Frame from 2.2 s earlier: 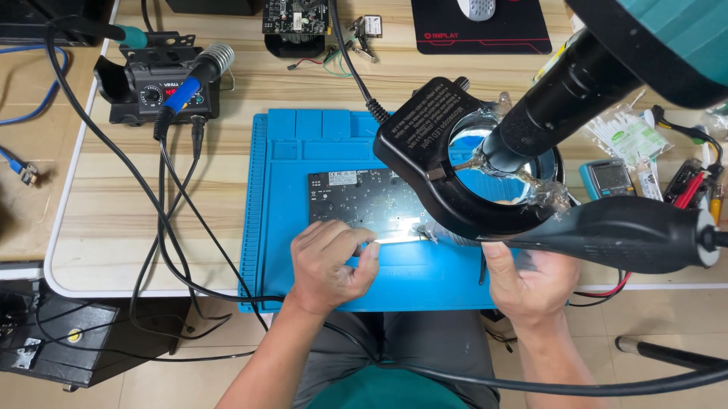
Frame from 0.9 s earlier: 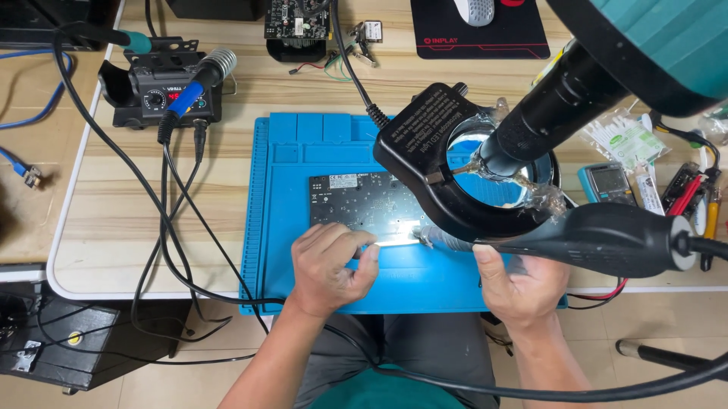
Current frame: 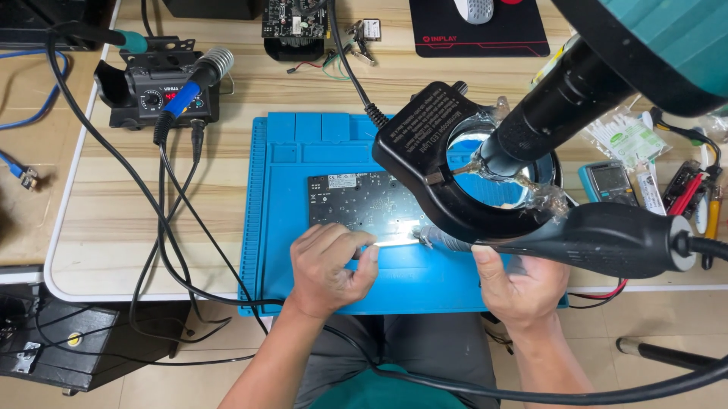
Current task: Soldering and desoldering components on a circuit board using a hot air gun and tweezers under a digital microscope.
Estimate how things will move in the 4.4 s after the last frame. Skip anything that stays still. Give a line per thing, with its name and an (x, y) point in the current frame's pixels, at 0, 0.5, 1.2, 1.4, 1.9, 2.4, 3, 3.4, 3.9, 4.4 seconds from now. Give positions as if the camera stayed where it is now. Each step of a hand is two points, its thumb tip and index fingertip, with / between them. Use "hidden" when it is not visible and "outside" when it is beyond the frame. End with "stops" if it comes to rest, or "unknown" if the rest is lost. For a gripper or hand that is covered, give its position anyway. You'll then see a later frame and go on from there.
right hand: (480, 244)/(507, 215) (480, 247)/(508, 217) (478, 246)/(507, 216) (478, 247)/(504, 218) (478, 244)/(506, 215) (480, 241)/(505, 215) (481, 238)/(499, 216) (476, 232)/(491, 214) (480, 239)/(490, 220) (477, 243)/(494, 219)

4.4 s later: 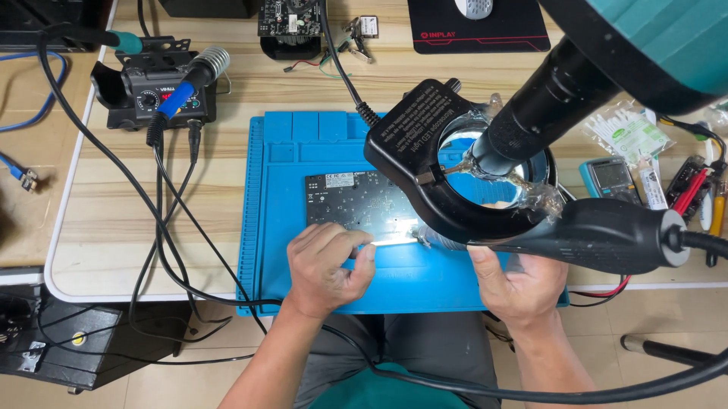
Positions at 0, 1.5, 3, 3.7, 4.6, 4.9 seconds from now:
black hot air gun: (563, 235) (611, 269) (642, 299) (627, 284) (603, 277) (608, 301)
black tweezers: hidden (486, 263) hidden (373, 223) (380, 230) (380, 228)
left hand: (370, 241)/(373, 241) (370, 243)/(370, 245) (451, 308)/(470, 313) (388, 233)/(386, 221) (391, 226)/(390, 222) (392, 233)/(388, 228)
right hand: (474, 242)/(491, 218) (521, 253)/(546, 237) (592, 286)/(654, 269) (553, 270)/(600, 236) (530, 276)/(609, 225) (537, 284)/(616, 241)

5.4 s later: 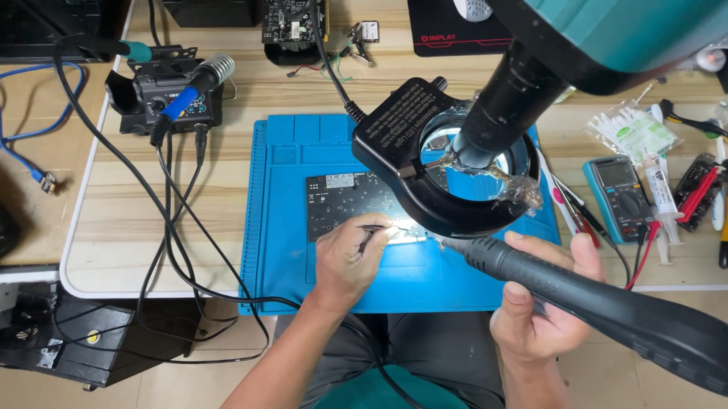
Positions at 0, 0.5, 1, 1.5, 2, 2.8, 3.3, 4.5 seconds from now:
black hot air gun: (591, 300) (585, 296) (584, 296) (581, 294) (580, 292) (576, 292) (575, 291) (563, 265)
right hand: (515, 284)/(585, 234) (512, 283)/(580, 233) (510, 282)/(578, 232) (510, 281)/(577, 232) (510, 280)/(578, 232) (504, 277)/(570, 229) (504, 277)/(567, 229) (484, 262)/(522, 219)

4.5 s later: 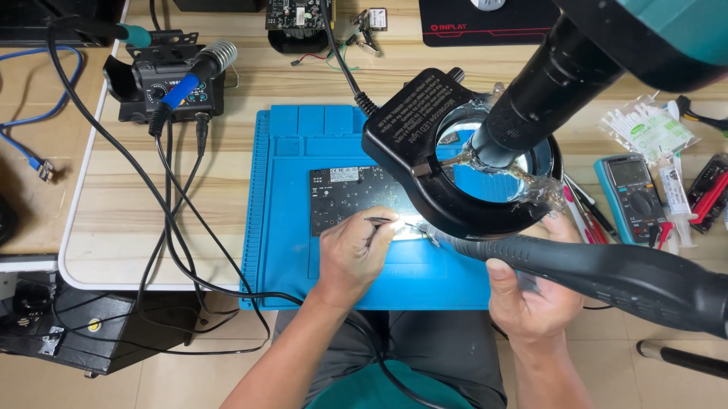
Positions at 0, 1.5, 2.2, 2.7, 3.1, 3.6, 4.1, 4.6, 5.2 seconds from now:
black hot air gun: (577, 267) (567, 255) (569, 258) (571, 261) (572, 261) (572, 262) (573, 263) (573, 259) (571, 257)
right hand: (494, 262)/(535, 218) (481, 258)/(499, 249) (484, 259)/(498, 240) (486, 259)/(498, 243) (486, 259)/(496, 244) (486, 260)/(501, 236) stops

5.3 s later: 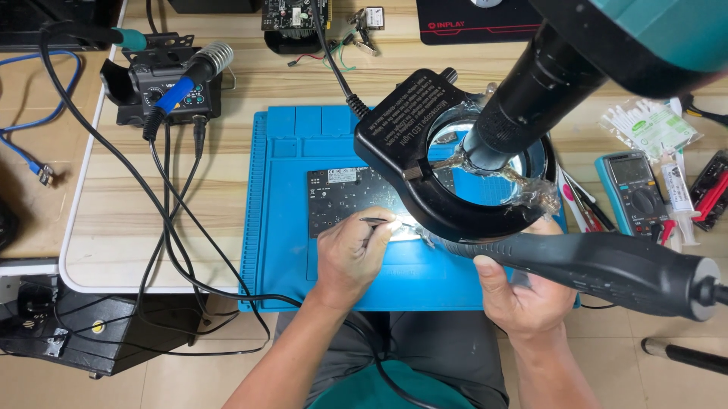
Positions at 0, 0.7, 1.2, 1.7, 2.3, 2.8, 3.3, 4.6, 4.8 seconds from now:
left hand: (391, 223)/(385, 230) (391, 222)/(390, 221) stops
right hand: (480, 262)/(497, 242) (480, 253)/(496, 229) (479, 249)/(499, 230) (481, 247)/(507, 220) (480, 253)/(501, 226) (479, 253)/(499, 230) (480, 252)/(497, 228) (485, 251)/(511, 222) (482, 250)/(508, 222)

